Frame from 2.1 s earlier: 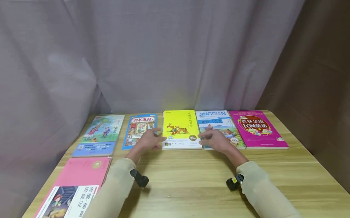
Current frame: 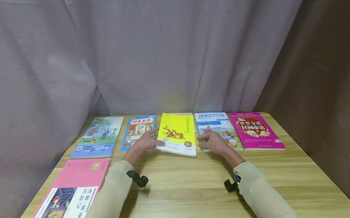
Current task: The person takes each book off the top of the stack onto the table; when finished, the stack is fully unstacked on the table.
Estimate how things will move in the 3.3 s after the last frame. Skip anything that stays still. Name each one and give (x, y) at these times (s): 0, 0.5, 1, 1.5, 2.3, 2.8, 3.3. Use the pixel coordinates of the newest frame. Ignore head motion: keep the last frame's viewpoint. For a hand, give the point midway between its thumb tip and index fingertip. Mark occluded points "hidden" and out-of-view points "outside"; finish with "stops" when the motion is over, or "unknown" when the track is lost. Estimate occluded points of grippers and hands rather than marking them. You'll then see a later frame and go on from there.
yellow book with tiger illustration: (177, 133) (176, 132) (174, 124) (160, 123) (139, 155) (134, 177) (131, 185)
left hand: (168, 136) (168, 133) (163, 126) (147, 128) (124, 160) (117, 184) (112, 194)

